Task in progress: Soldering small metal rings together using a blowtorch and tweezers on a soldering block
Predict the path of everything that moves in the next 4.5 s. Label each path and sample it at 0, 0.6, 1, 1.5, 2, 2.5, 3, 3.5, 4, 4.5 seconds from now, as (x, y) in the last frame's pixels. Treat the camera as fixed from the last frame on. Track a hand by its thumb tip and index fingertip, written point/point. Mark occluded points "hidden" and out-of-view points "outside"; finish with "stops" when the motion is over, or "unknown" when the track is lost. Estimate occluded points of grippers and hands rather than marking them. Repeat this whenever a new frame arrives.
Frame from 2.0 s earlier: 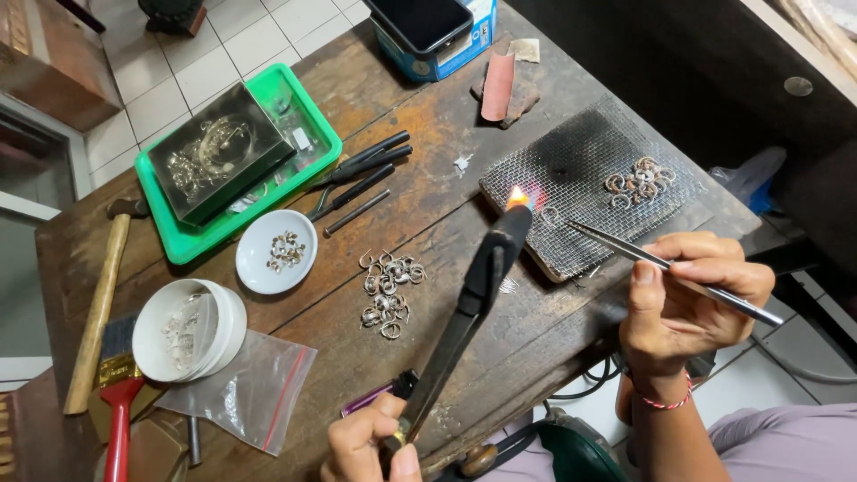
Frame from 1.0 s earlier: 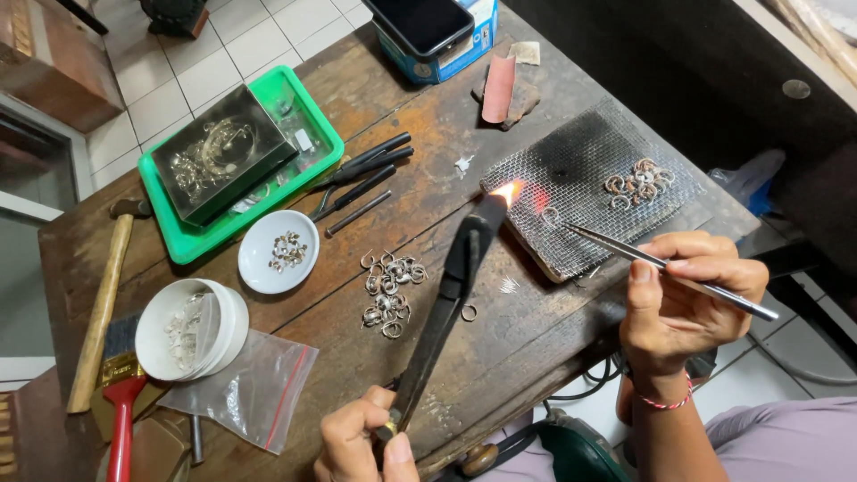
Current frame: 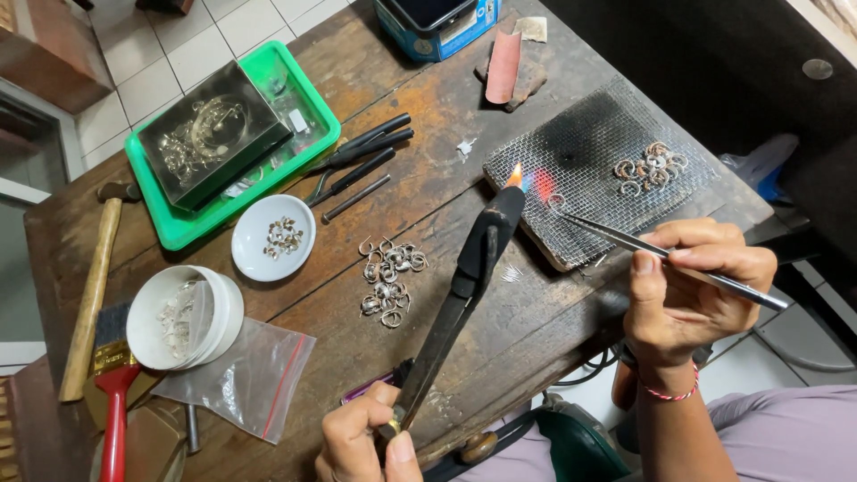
black blowtorch: (455, 308) (476, 314) (429, 300) (450, 303) (468, 311) (487, 316) (465, 303) (442, 297) (454, 300) (478, 324)
steel tweezers: (675, 258) (671, 260) (679, 263) (698, 255) (705, 249) (721, 254) (718, 248) (680, 267) (675, 269) (667, 267)
left hand: (400, 433)/(385, 415) (410, 436)/(397, 416) (376, 441)/(358, 427) (397, 430)/(378, 403) (412, 442)/(392, 403) (425, 442)/(403, 402) (404, 425)/(378, 388) (375, 438)/(355, 401) (389, 432)/(368, 400) (402, 440)/(382, 406)
right hand: (648, 247)/(686, 261) (645, 247)/(682, 261) (654, 253)/(692, 264) (675, 244)/(714, 258) (683, 241)/(720, 254) (704, 246)/(739, 258) (694, 242)/(742, 252) (660, 257)/(697, 267) (653, 262)/(695, 273) (646, 261)/(686, 271)

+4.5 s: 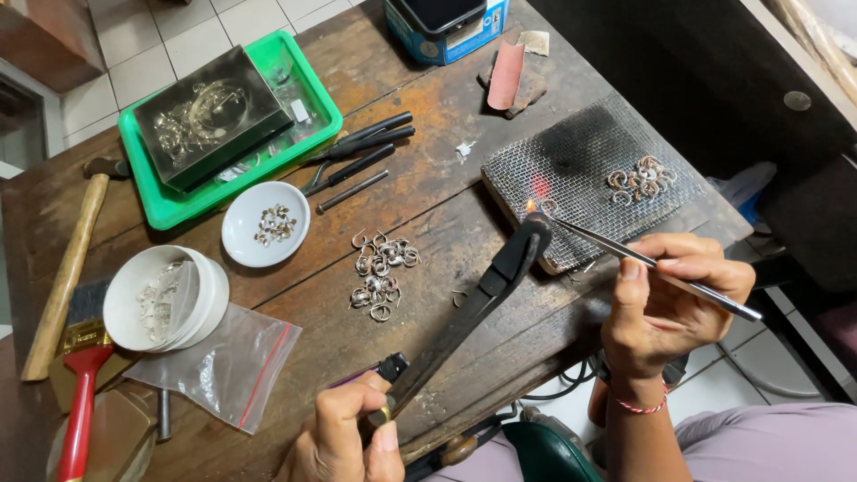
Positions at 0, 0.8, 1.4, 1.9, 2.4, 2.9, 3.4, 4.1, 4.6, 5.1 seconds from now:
black blowtorch: (469, 316) (463, 308) (476, 313) (479, 317) (483, 313) (481, 312) (480, 311) (477, 311) (387, 279) (426, 280)
steel tweezers: (656, 266) (654, 265) (656, 266) (656, 265) (657, 264) (656, 263) (656, 263) (656, 263) (665, 268) (599, 310)
left hand: (386, 427)/(368, 392) (378, 421)/(363, 401) (389, 426)/(373, 403) (389, 428)/(374, 406) (399, 425)/(382, 399) (398, 422)/(385, 400) (396, 416)/(383, 399) (395, 419)/(381, 398) (353, 431)/(319, 423) (352, 437)/(329, 415)
right hand: (637, 260)/(674, 272) (635, 257)/(671, 271) (635, 254)/(672, 271) (633, 255)/(670, 269) (636, 254)/(673, 268) (635, 251)/(671, 268) (635, 251)/(671, 268) (636, 251)/(671, 268) (648, 255)/(684, 274) (573, 304)/(603, 312)

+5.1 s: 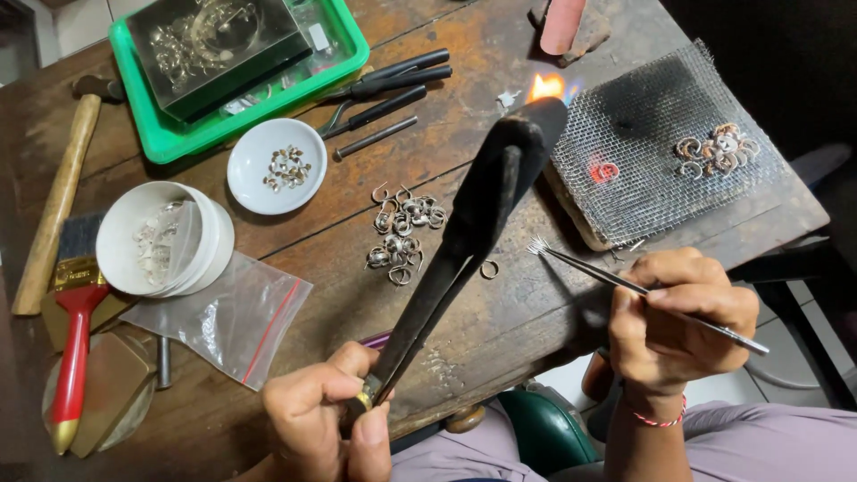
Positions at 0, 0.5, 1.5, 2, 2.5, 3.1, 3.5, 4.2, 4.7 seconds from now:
black blowtorch: (462, 248) (463, 259) (453, 258) (394, 258) (387, 255) (477, 256) (483, 259) (472, 255) (482, 270)
steel tweezers: (653, 297) (730, 288) (754, 223) outside outside (623, 301) (596, 304) (755, 191) (783, 202)
small silver ring: (607, 171) (607, 171) (611, 169) (774, 128) (762, 141) stops
small silver ring: (489, 269) (489, 269) (489, 269) (489, 269) (489, 269) (489, 269) (529, 238) (615, 171) (625, 167)
left hand: (370, 416)/(345, 390) (377, 406)/(358, 387) (381, 396)/(351, 397) (358, 412)/(363, 414) (365, 404)/(357, 414) (388, 410)/(364, 380) (390, 410)/(367, 381) (389, 408)/(368, 376) (398, 402)/(380, 379)
right hand: (623, 288)/(658, 300) (702, 269)/(752, 295) (724, 201)/(764, 223) outside outside (595, 295)/(634, 302) (568, 293)/(601, 302) (737, 196)/(732, 190) (742, 182)/(794, 192)

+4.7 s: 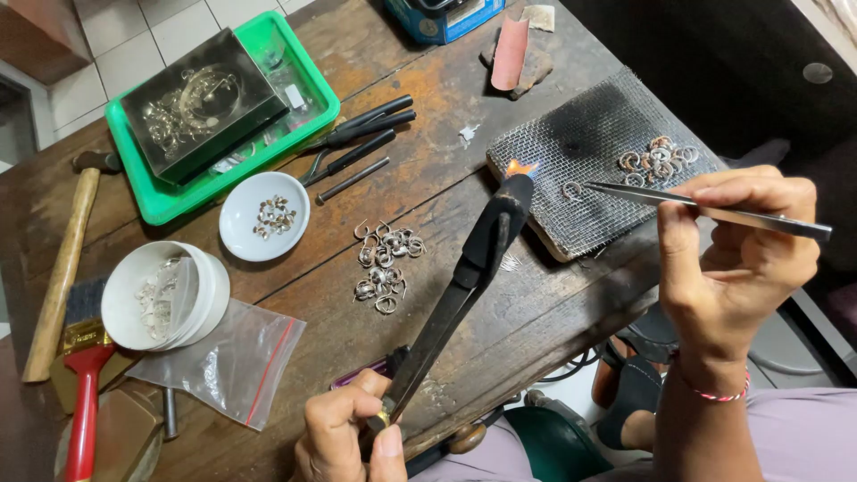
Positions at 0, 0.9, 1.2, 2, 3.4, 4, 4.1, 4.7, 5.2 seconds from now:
black blowtorch: (458, 295) (478, 299) (470, 295) (475, 304) (485, 310) (487, 313) (486, 315) (469, 305) (468, 306)
steel tweezers: (706, 209) (661, 219) (672, 217) (691, 233) (690, 238) (697, 249) stops
left hand: (390, 427)/(373, 407) (400, 424)/(381, 408) (398, 423)/(381, 406) (400, 424)/(383, 404) (407, 425)/(390, 408) (406, 429)/(389, 410) (406, 427)/(391, 410) (399, 424)/(380, 409) (396, 423)/(378, 410)
right hand: (671, 194)/(713, 200) (631, 204)/(660, 214) (642, 202)/(674, 213) (666, 224)/(709, 233) (670, 231)/(713, 236) (665, 234)/(713, 250) (661, 233)/(711, 249) (664, 234)/(710, 249) (670, 235)/(714, 251)

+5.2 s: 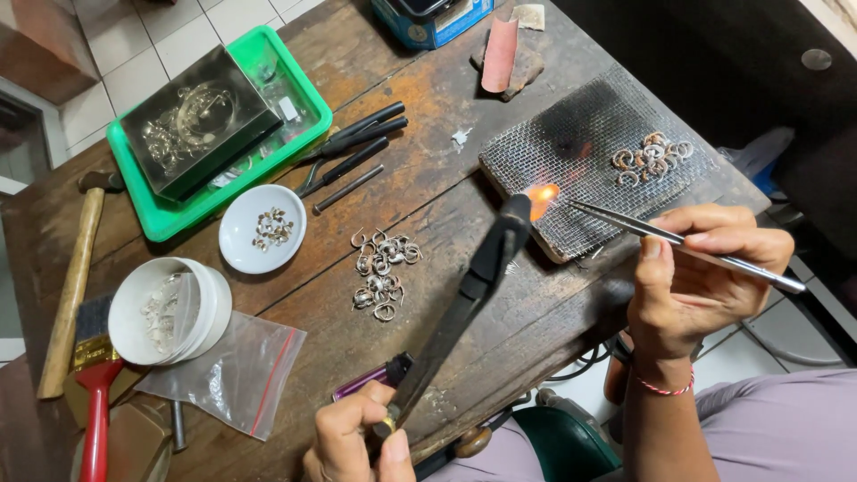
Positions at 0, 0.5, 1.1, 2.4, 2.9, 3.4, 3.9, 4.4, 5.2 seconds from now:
black blowtorch: (462, 309) (478, 311) (469, 310) (456, 301) (471, 307) (471, 307) (482, 313) (477, 312) (473, 311)
right hand: (662, 232)/(707, 247) (655, 232)/(695, 245) (650, 232)/(696, 245) (648, 232)/(693, 245) (645, 233)/(690, 246) stops

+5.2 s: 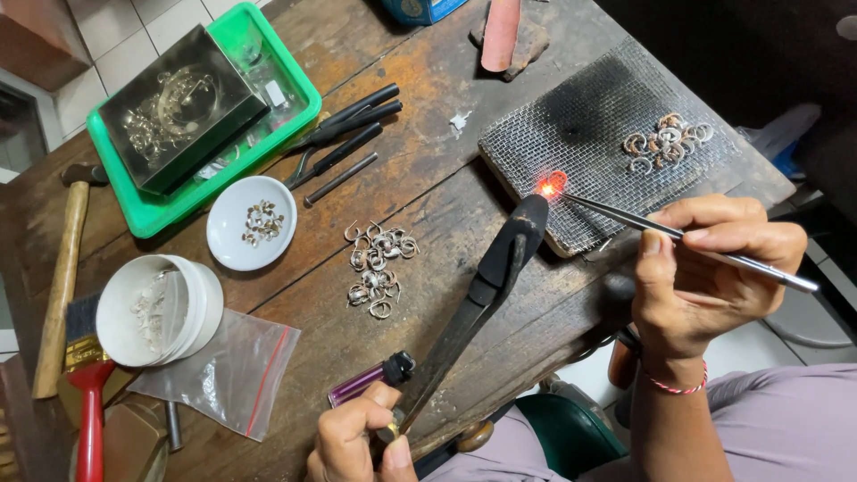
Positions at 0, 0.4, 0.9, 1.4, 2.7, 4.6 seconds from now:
black blowtorch: (471, 309) (473, 310) (473, 310) (475, 311) (413, 285) (376, 285)
steel tweezers: (691, 240) (691, 240) (690, 239) (692, 240) (707, 286) (848, 204)
small silver ring: (557, 179) (557, 179) (557, 179) (557, 179) (557, 179) (689, 133)
left hand: (392, 432)/(383, 417) (391, 435)/(381, 417) (392, 438)/(383, 421) (392, 438)/(383, 421) (356, 458)/(332, 431) (334, 414)/(371, 418)
right hand: (655, 225)/(702, 240) (657, 224)/(701, 241) (656, 226)/(705, 241) (656, 226)/(705, 241) (662, 261)/(702, 281) (823, 179)/outside

